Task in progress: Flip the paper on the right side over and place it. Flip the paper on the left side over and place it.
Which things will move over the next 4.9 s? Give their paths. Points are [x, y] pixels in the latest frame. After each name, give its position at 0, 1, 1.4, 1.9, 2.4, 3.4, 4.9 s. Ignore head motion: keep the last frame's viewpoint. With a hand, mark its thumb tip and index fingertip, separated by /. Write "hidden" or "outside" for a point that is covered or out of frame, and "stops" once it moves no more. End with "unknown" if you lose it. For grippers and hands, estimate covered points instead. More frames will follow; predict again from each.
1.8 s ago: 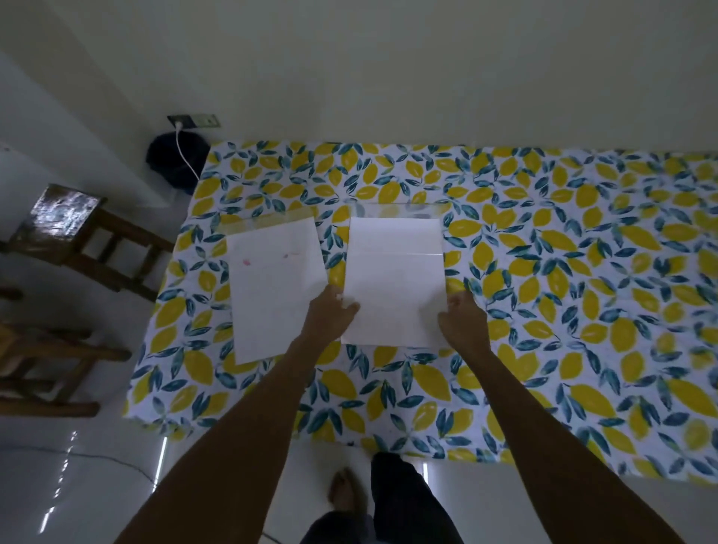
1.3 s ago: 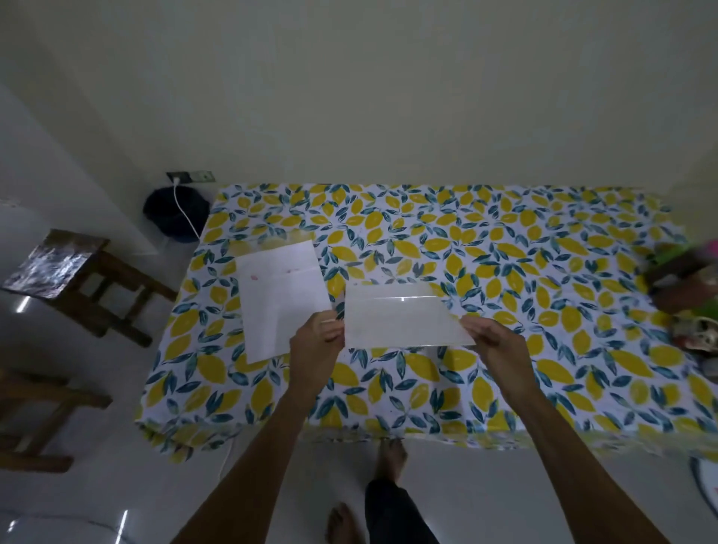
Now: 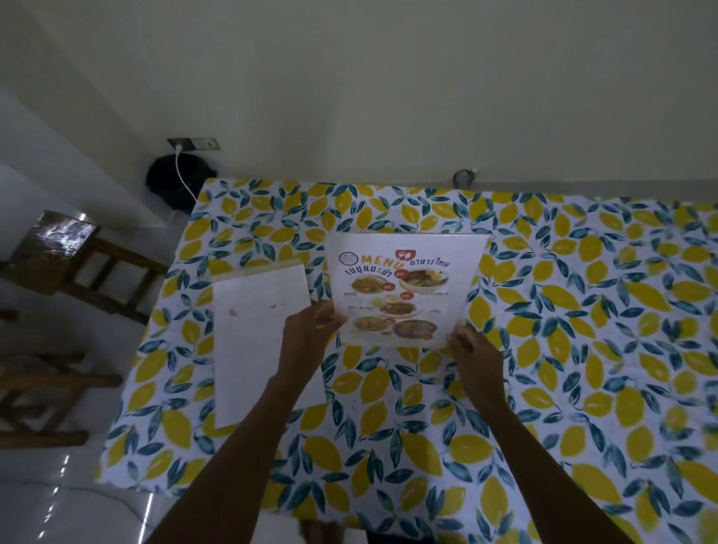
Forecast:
Chinese food menu in clear stand: [265, 341] [265, 341] [262, 341] [241, 376] [223, 427] [267, 296] [251, 295]
left hand: [344, 318]/[338, 324] [245, 371]/[238, 362] [206, 398]/[203, 390] [150, 422]/[158, 416] [118, 468]/[124, 456] [200, 326]/[202, 326] [280, 380]/[261, 365]
right hand: [451, 336]/[451, 340] [355, 367]/[361, 370] [296, 392]/[307, 389] [292, 456]/[286, 430] [271, 508]/[273, 483] [307, 327]/[309, 323] [400, 380]/[408, 348]

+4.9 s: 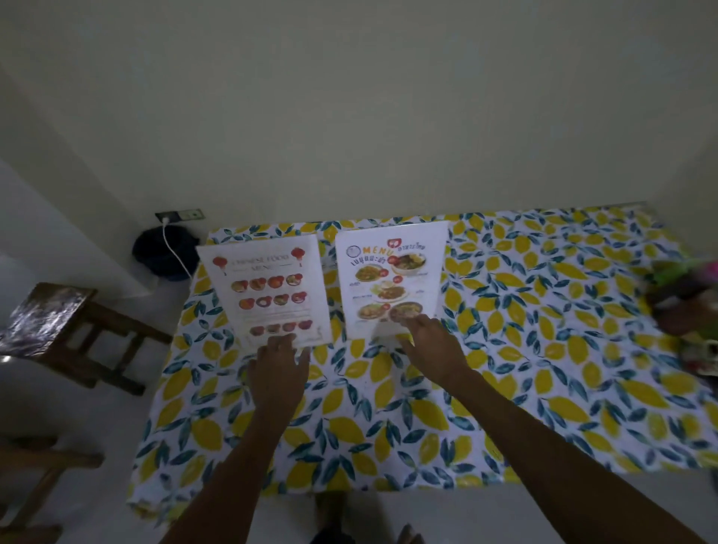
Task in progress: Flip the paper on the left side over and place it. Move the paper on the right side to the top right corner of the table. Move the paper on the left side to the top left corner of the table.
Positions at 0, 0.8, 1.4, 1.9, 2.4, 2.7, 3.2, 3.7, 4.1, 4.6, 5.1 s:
Thai food menu in clear stand: [389, 283] [389, 280] [433, 242] [583, 190] [651, 181] [643, 186] [644, 188] [640, 189] [645, 189] stops
left hand: [307, 355]/[289, 348] [361, 306]/[335, 296] [391, 270]/[380, 266] [550, 214]/[539, 216] [622, 199]/[609, 200] [614, 203]/[606, 204] [611, 205]/[607, 208] [608, 208]/[602, 210] [617, 211]/[601, 208] [605, 223]/[577, 215] [460, 304]/[429, 291]
right hand: [403, 338]/[405, 315] [433, 299]/[441, 291] [481, 255]/[487, 261] [627, 205]/[631, 209] [686, 196]/[696, 200] [678, 201]/[683, 204] [680, 205]/[683, 210] [678, 205]/[676, 209] [687, 204]/[686, 211] [658, 215]/[651, 205] [494, 293]/[489, 269]

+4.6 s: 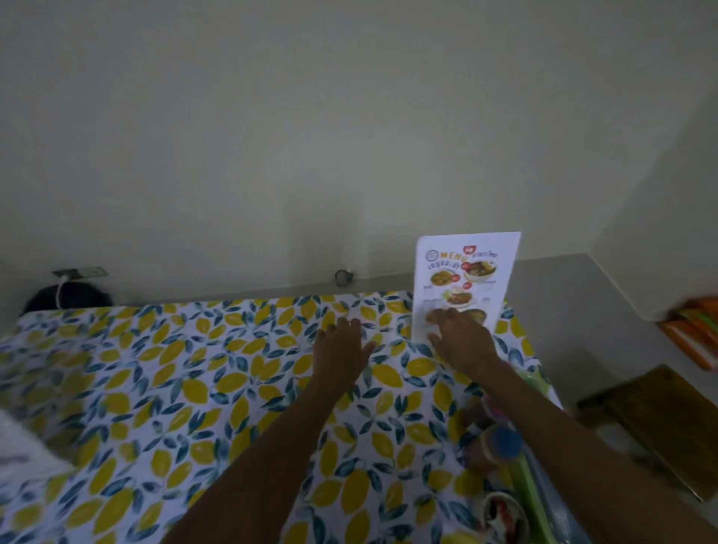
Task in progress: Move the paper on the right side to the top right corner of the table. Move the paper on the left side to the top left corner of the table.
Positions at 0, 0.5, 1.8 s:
Chinese food menu in clear stand: [22, 454] [22, 454] [52, 396]
left hand: [374, 340]/[355, 325] [130, 464]/[116, 438] outside
right hand: [431, 332]/[434, 316] [189, 444]/[208, 404] [10, 432]/outside

